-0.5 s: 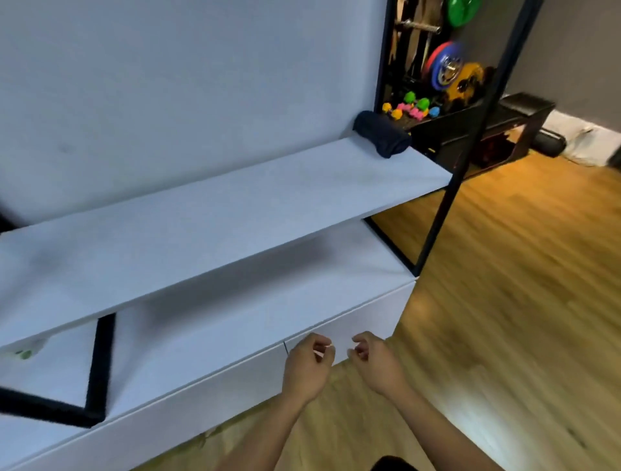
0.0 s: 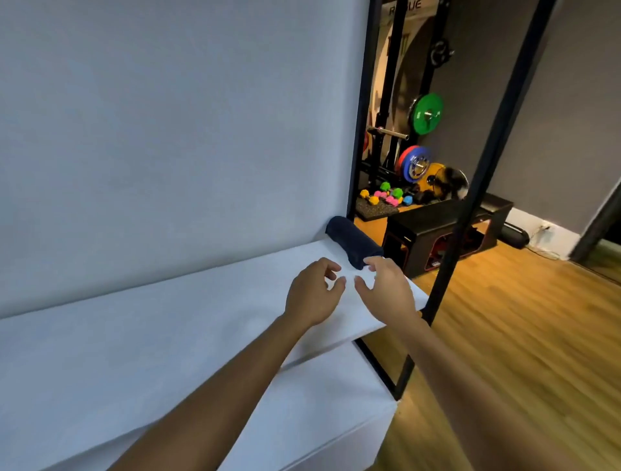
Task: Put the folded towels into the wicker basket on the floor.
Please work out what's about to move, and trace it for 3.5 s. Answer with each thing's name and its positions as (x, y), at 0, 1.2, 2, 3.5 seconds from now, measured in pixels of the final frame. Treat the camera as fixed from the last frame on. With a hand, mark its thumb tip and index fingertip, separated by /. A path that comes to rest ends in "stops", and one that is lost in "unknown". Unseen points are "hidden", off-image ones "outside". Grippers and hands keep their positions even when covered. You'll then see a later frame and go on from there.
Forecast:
rolled navy towel: (353, 242) (129, 350) hidden hidden
left hand: (345, 277)/(338, 268) (120, 353)/(101, 369) unknown
right hand: (356, 275)/(366, 258) (145, 405)/(148, 359) unknown

